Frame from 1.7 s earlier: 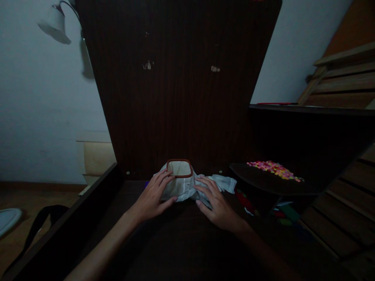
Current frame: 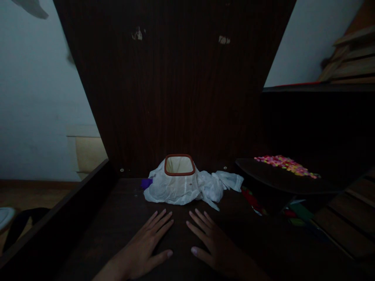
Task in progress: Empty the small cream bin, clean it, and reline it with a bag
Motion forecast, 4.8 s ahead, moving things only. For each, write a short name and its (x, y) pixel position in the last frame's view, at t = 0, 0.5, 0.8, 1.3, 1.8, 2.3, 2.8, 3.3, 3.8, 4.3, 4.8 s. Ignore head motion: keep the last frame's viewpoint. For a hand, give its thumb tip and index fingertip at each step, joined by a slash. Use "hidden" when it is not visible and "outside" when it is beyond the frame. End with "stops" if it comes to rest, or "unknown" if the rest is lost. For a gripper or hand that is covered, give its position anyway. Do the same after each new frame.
small cream plastic bin: (180, 174) (180, 174) (180, 174) (180, 174) (180, 174) (180, 174) (180, 174) (176, 174) (170, 196) (172, 218) (173, 229)
red-brown bin rim ring: (179, 165) (179, 165) (179, 165) (179, 165) (179, 165) (179, 165) (179, 165) (179, 165) (175, 187) (175, 210) (175, 215)
white plastic bag: (176, 187) (176, 187) (176, 187) (176, 187) (176, 187) (176, 187) (176, 187) (170, 187) (178, 220) (177, 255) (177, 264)
left hand: (169, 256)/(176, 222) (170, 256)/(177, 222) (170, 256)/(176, 222) (170, 255)/(176, 221) (170, 255)/(177, 222) (170, 255)/(176, 222) (171, 257)/(176, 222) (168, 245)/(173, 226) (172, 213)/(155, 174) (177, 245)/(156, 178) (179, 269)/(152, 188)

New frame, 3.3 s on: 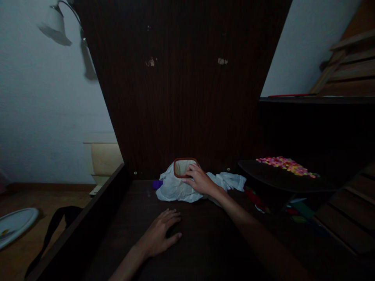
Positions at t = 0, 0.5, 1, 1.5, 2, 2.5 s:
small cream plastic bin: (185, 176) (181, 195) (184, 212) (186, 219) (190, 227) (193, 228)
red-brown bin rim ring: (186, 168) (185, 186) (187, 204) (188, 206) (165, 176) (171, 181)
white plastic bag: (179, 187) (188, 215) (189, 243) (190, 249) (195, 237) (195, 232)
left hand: (180, 236)/(183, 221) (183, 208)/(167, 176) (189, 233)/(168, 179) (192, 249)/(166, 188) (188, 265)/(167, 191) (185, 272)/(172, 197)
right hand: (182, 181)/(182, 179) (181, 205)/(181, 204) (183, 237)/(184, 234) (186, 230)/(182, 232) (179, 174)/(175, 177) (179, 188)/(177, 189)

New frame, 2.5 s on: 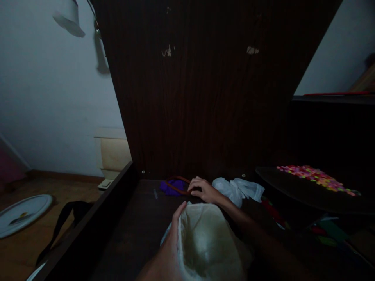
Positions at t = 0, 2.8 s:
small cream plastic bin: (206, 244) (234, 279)
red-brown bin rim ring: (182, 186) (196, 195)
white plastic bag: (206, 246) (212, 239)
left hand: outside/(182, 203) (170, 241)/(179, 223)

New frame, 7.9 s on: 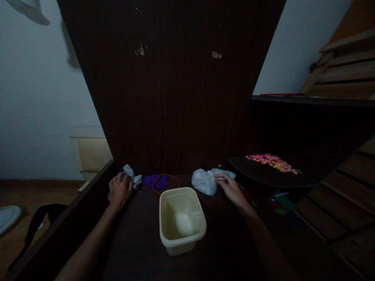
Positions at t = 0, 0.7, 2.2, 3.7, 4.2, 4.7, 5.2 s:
white plastic bag: (209, 181) (206, 180) (177, 202) (180, 205) (178, 204) stops
left hand: (130, 181)/(130, 177) (134, 197)/(136, 190) (171, 198)/(175, 191) (172, 193)/(177, 195) (171, 191)/(174, 193) (174, 189)/(176, 194) (174, 193)/(175, 197)
right hand: (217, 179)/(214, 179) (209, 175)/(209, 176) (181, 202)/(176, 193) (189, 200)/(187, 199) (187, 199)/(182, 204) (187, 200)/(185, 211) (182, 200)/(180, 204)

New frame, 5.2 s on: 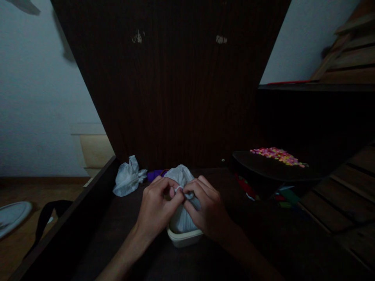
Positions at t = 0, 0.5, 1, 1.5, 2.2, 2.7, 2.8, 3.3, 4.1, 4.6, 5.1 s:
white plastic bag: (182, 200) (182, 198) (185, 196) (182, 200) (190, 199) (197, 189) (194, 186) (184, 181) (181, 181) (181, 181) (183, 186)
left hand: (177, 188)/(179, 193) (178, 186)/(179, 191) (177, 182)/(178, 188) (170, 178)/(171, 183) (165, 176)/(166, 180) (173, 189)/(175, 189) (174, 187)/(172, 187) (172, 182)/(177, 162) (154, 166)/(142, 157) (138, 161)/(131, 157) (142, 162)/(141, 155)
right hand: (186, 196)/(185, 199) (187, 195)/(188, 197) (183, 201)/(187, 195) (186, 206)/(188, 194) (226, 188)/(222, 191) (213, 172)/(219, 156) (208, 170)/(213, 154) (204, 153)/(200, 135) (199, 168)/(207, 153) (212, 161)/(218, 145) (230, 221)/(224, 203)

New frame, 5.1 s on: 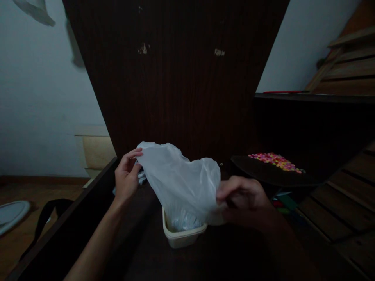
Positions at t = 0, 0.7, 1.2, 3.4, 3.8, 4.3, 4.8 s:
white plastic bag: (180, 186) (190, 219) (181, 229) (189, 227) (186, 229) (184, 225) (186, 230)
left hand: (142, 163)/(142, 156) (164, 204)/(181, 191) (146, 241)/(150, 255) unknown
right hand: (222, 218)/(217, 201) outside outside (207, 185)/(206, 184) (207, 241)/(206, 227) (214, 232)/(211, 234) (207, 223)/(205, 219)

